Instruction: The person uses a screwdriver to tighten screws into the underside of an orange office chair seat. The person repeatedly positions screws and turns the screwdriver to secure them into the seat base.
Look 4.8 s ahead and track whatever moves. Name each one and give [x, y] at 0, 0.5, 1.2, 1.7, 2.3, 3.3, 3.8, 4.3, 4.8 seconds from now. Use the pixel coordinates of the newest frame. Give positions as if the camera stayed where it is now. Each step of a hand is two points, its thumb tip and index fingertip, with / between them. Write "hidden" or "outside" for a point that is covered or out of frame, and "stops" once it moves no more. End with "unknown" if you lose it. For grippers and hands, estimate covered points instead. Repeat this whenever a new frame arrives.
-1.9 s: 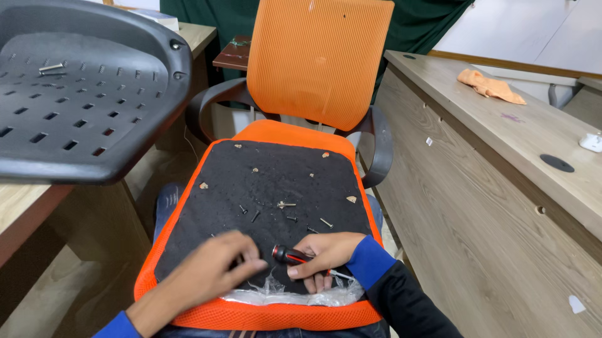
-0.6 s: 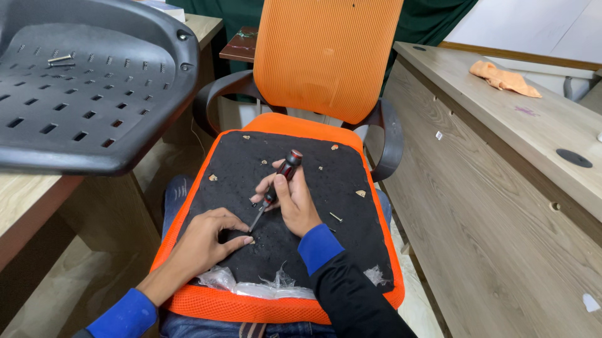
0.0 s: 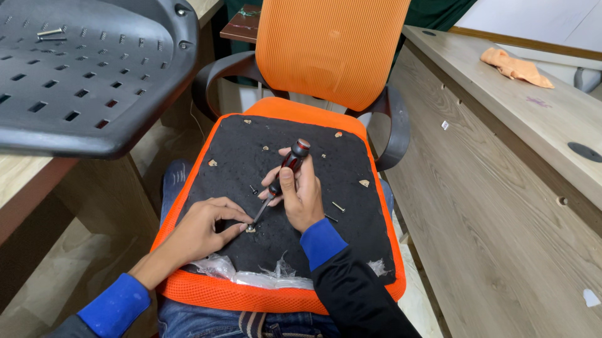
red and black screwdriver: [280, 179] [280, 180] [274, 179] [259, 171] [263, 173] [261, 173] [260, 172] [265, 172] [268, 173]
left hand: [242, 230]/[250, 221] [242, 231]/[250, 221] [252, 230]/[253, 217] [256, 227]/[249, 218] [255, 228]/[249, 218] [255, 229]/[248, 219] [255, 230]/[248, 219] [232, 231]/[241, 191] [240, 228]/[238, 192]
right hand: [285, 167]/[283, 151] [284, 170]/[280, 154] [277, 172]/[269, 161] [281, 142]/[256, 147] [284, 153]/[250, 156] [269, 167]/[250, 165] [259, 170]/[248, 167] [259, 170]/[254, 168] [276, 166]/[255, 165]

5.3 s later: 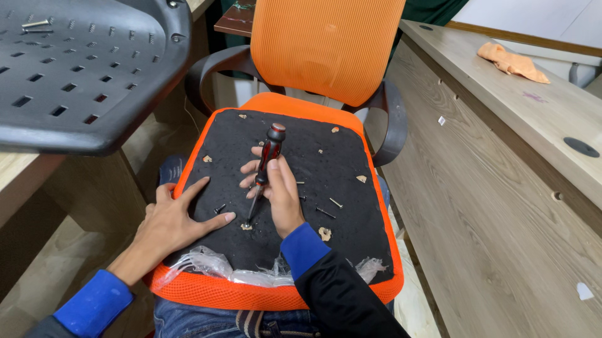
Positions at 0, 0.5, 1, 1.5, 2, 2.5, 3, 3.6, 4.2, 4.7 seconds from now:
red and black screwdriver: [265, 167] [266, 171] [263, 168] [265, 173] [270, 175] [273, 176] [277, 176] [272, 174] stops
left hand: [231, 223]/[205, 180] [236, 218]/[238, 181] [240, 210]/[247, 182] stops
right hand: [275, 161]/[255, 152] [277, 164]/[258, 159] [271, 164]/[255, 159] [256, 184]/[257, 159] [257, 168]/[260, 160] [259, 165]/[260, 161] [266, 164]/[264, 161] [273, 162]/[262, 157] stops

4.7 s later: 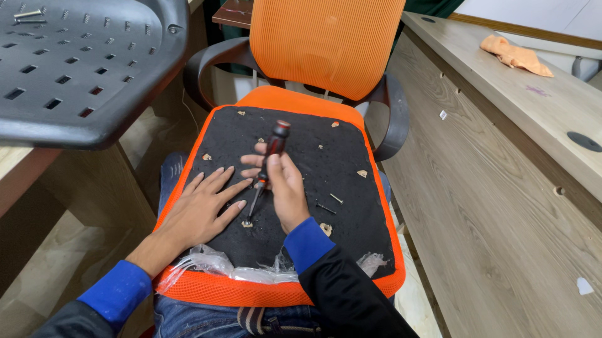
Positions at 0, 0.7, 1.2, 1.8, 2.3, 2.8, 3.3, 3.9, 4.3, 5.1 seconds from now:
red and black screwdriver: [268, 165] [272, 171] [275, 169] [278, 167] [278, 166] [275, 167] [275, 167] [267, 165] [270, 165] [280, 171]
right hand: [274, 157]/[261, 149] [261, 160]/[264, 153] [263, 159]/[266, 154] [271, 157]/[261, 157] [272, 158]/[268, 150] [277, 154]/[269, 152] [282, 156]/[273, 149] [270, 158]/[265, 150] [276, 157]/[268, 147] [262, 163]/[265, 157]

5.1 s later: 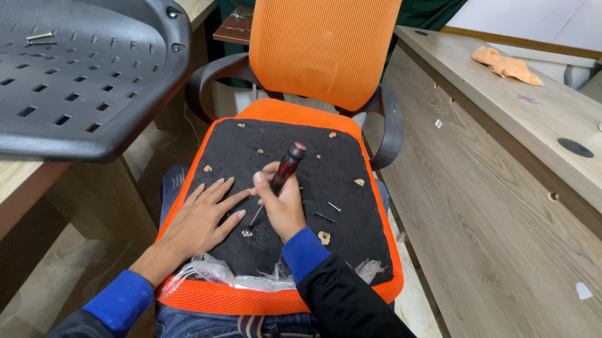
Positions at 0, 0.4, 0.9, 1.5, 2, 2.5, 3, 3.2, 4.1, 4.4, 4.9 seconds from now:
red and black screwdriver: [277, 181] [266, 178] [271, 179] [273, 178] [277, 181] [276, 177] [271, 176] [262, 173] [262, 174] stops
right hand: [260, 174]/[263, 168] [256, 176]/[262, 166] [256, 176]/[266, 162] [276, 168]/[267, 162] [276, 169]/[271, 160] [272, 169]/[268, 161] [277, 167]/[265, 160] [264, 171]/[261, 164] [260, 172]/[261, 162] [274, 168]/[264, 161] [274, 169]/[262, 161]

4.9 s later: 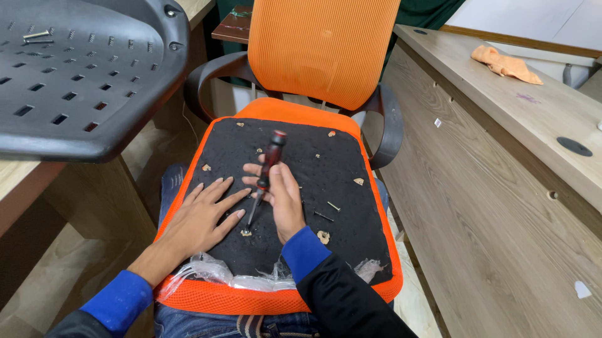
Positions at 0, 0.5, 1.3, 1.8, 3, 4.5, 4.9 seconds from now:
red and black screwdriver: [266, 173] [263, 172] [270, 174] [267, 173] [268, 175] [277, 182] [275, 180]
right hand: [274, 168]/[262, 160] [263, 171]/[257, 164] [271, 170]/[268, 156] [269, 170]/[260, 159] [277, 164]/[269, 155] [301, 162]/[278, 158] [299, 162]/[274, 157]

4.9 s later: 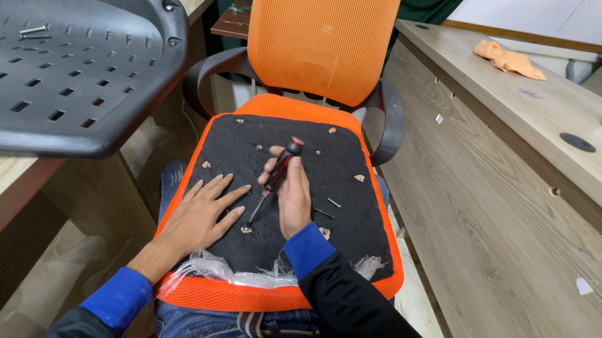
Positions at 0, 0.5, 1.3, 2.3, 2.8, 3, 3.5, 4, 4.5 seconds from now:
red and black screwdriver: [276, 177] [304, 176] [369, 187] [373, 194] [376, 195] [364, 194] [344, 193] [341, 184] [341, 184]
left hand: [241, 212]/[246, 187] [241, 212]/[246, 187] [242, 213]/[240, 182] [233, 214]/[206, 173] [222, 211]/[198, 171] [226, 213]/[201, 173] [261, 228]/[254, 181] [272, 239]/[271, 206] [272, 240]/[272, 206]
right hand: [300, 159]/[274, 153] [306, 153]/[300, 166] [391, 159]/[372, 162] [392, 170]/[377, 176] [396, 173]/[381, 178] [373, 167]/[366, 174] [333, 184]/[341, 174] [308, 212]/[300, 193] [314, 217]/[321, 207]

